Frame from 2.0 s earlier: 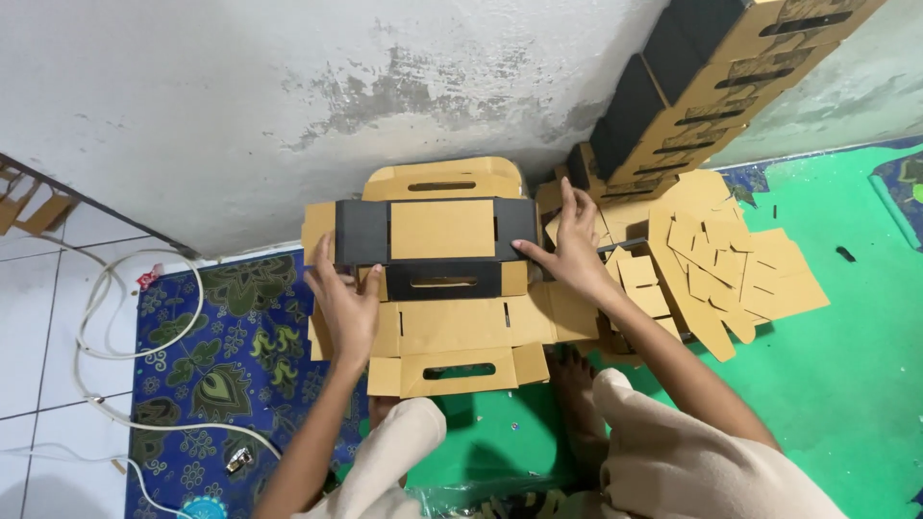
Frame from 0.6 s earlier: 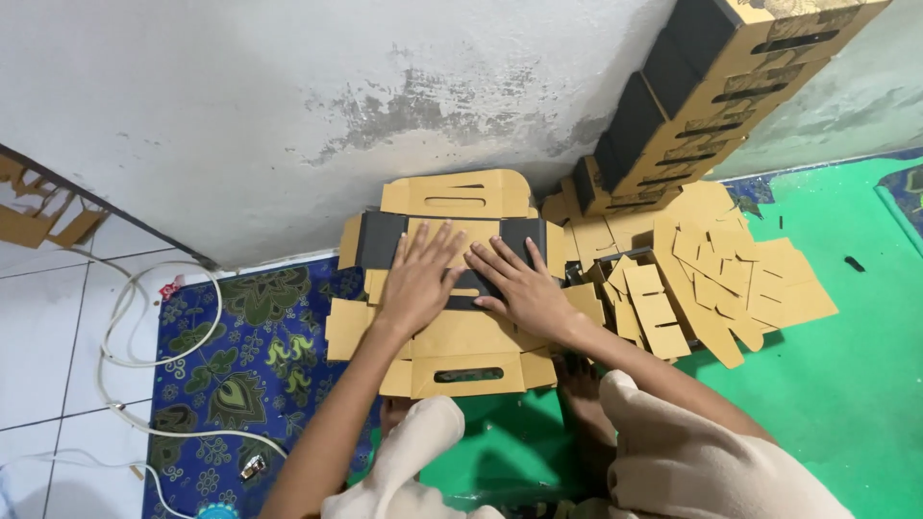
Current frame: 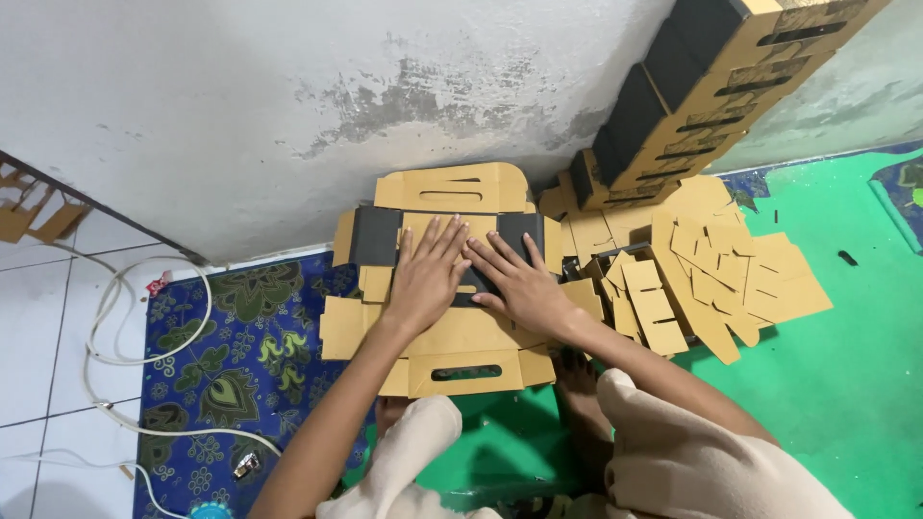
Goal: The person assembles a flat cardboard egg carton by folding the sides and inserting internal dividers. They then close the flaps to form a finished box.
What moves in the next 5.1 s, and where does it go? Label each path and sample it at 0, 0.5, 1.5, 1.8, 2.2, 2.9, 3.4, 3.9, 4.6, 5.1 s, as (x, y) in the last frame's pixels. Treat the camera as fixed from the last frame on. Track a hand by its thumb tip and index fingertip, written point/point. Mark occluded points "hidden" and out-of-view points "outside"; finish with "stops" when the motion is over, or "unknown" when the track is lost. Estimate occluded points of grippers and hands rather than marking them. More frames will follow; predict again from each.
left hand: (469, 263)/(467, 227) (415, 246)/(400, 209) (452, 284)/(443, 247) (412, 275)/(395, 239) (459, 286)/(436, 247) (461, 286)/(432, 248) (461, 288)/(432, 248) (459, 288)/(433, 248) (459, 287)/(432, 247) (369, 251)/(321, 225)
right hand: (472, 301)/(463, 252) (470, 301)/(462, 252) (472, 303)/(463, 253) (471, 302)/(463, 253) (490, 290)/(489, 243) (499, 286)/(498, 241) (465, 297)/(462, 236) (454, 298)/(445, 245) (513, 234)/(536, 190) (527, 239)/(538, 207)

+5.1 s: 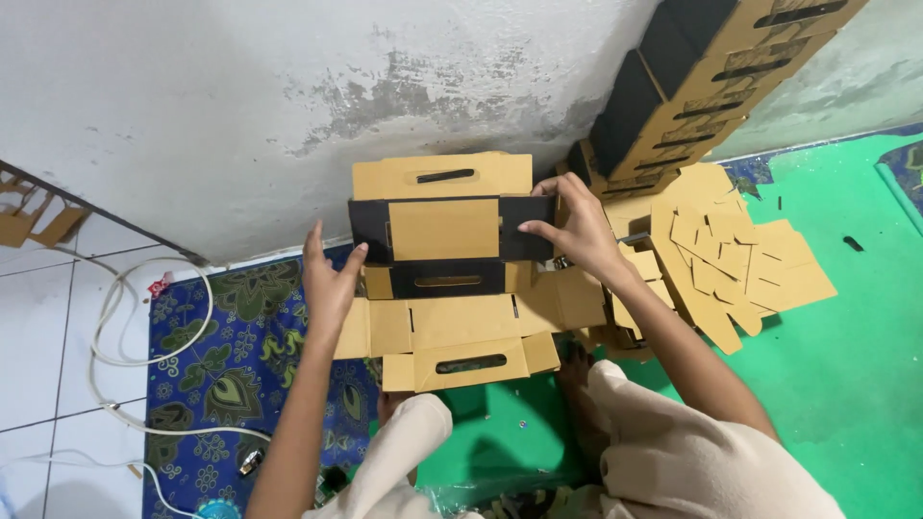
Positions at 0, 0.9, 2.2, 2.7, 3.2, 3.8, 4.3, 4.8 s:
brown and black cardboard carton: (447, 234) (456, 272) stops
left hand: (365, 246)/(317, 221) (343, 290)/(333, 255) (398, 280)/(397, 259) (400, 291)/(400, 276) (399, 308)/(405, 289) (394, 308)/(405, 295) (392, 311)/(405, 305) (391, 310)/(408, 309)
right hand: (525, 231)/(535, 198) (554, 338)/(563, 319) (415, 388)/(403, 371) (425, 391)/(416, 368) (417, 383)/(421, 376) (421, 373)/(401, 371) (421, 364)/(407, 343) (431, 348)/(410, 328)

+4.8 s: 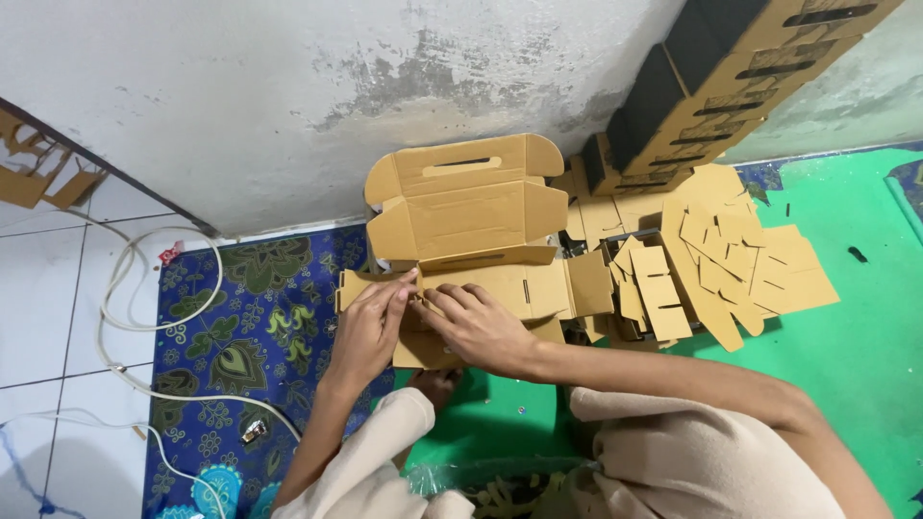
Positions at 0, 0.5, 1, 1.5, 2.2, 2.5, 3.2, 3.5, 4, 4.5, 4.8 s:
left hand: (406, 285)/(421, 286) (402, 286)/(408, 256) (348, 302)/(337, 298) (367, 293)/(365, 301) (382, 270)/(382, 275) (412, 276)/(420, 268) (441, 278)/(415, 264) (440, 277)/(415, 265) (427, 282)/(415, 266) stops
right hand: (440, 327)/(421, 306) (433, 324)/(420, 306) (431, 324)/(416, 305) (430, 324)/(416, 302) (432, 317)/(415, 290) (445, 321)/(428, 285) (435, 311)/(438, 233) (441, 325)/(435, 233) (445, 320)/(440, 267) (450, 328)/(440, 292) (446, 330)/(440, 295)

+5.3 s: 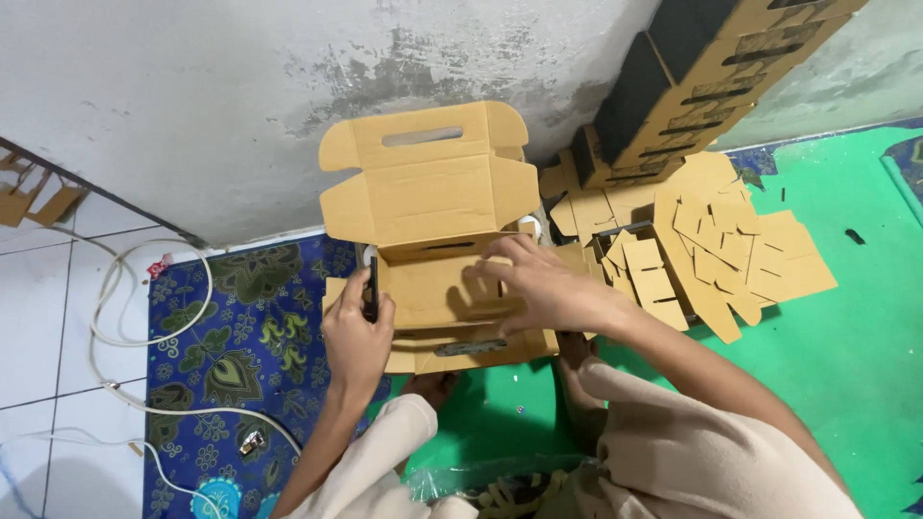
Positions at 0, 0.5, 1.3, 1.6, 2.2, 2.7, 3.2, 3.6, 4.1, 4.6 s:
brown and black cardboard carton: (436, 241) (438, 240) (423, 228) (419, 231) stops
left hand: (375, 293)/(369, 272) (378, 278)/(365, 251) (460, 340)/(493, 326) (450, 318)/(495, 300) (463, 315)/(485, 292) (470, 305)/(483, 288) (470, 305)/(482, 286) (468, 305)/(481, 284) (468, 304)/(485, 269) (465, 304)/(475, 281)
right hand: (503, 337)/(481, 282) (532, 251)/(524, 237) (521, 246)/(510, 241) (511, 252)/(499, 240) (499, 262)/(483, 244) (494, 267)/(484, 260) (498, 264)/(486, 259) (524, 240)/(520, 219) (521, 257)/(532, 251) (499, 259)/(500, 248)

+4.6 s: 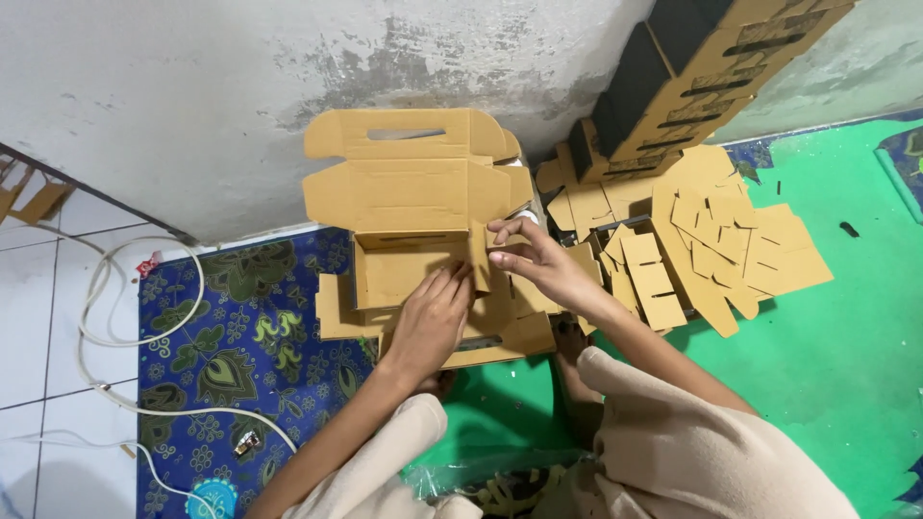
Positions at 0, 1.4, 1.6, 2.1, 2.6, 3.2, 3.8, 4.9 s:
left hand: (463, 301)/(472, 279) (471, 296)/(452, 235) (472, 300)/(471, 254) (473, 299)/(464, 263) (475, 298)/(459, 273) (474, 303)/(466, 286) (469, 306)/(467, 293) (480, 307)/(476, 280)
right hand: (497, 256)/(498, 244) (468, 276)/(469, 237) (461, 274)/(465, 234) (459, 270)/(465, 233) (463, 266)/(470, 238) (457, 267)/(466, 231) (463, 267)/(469, 232) (473, 268)/(482, 226)

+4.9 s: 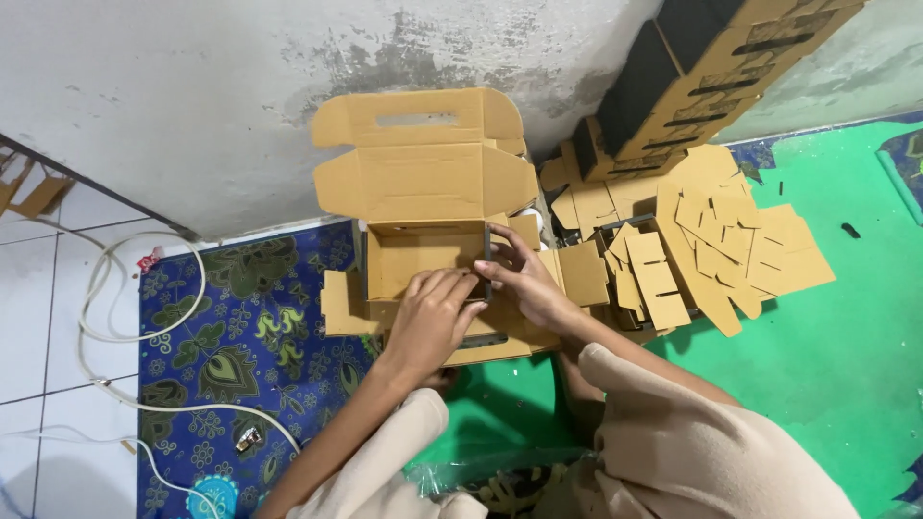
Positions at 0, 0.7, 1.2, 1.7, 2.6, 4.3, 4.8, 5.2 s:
brown and black cardboard carton: (424, 219) (438, 216) (443, 217) (439, 224) (434, 217) stops
slotted cardboard divider strip: (658, 280) (658, 280) (658, 280) (658, 280) (658, 277) (544, 241) (487, 276) (430, 222)
left hand: (483, 307)/(479, 280) (390, 279)/(374, 260) (393, 282)/(383, 257) (398, 277)/(371, 263) unknown
right hand: (477, 267)/(485, 225) (489, 252)/(502, 217) (498, 251)/(505, 215) (559, 235)/(556, 209) (635, 242)/(636, 207) (620, 271)/(639, 268) (534, 315)/(551, 308) (489, 285)/(493, 234)

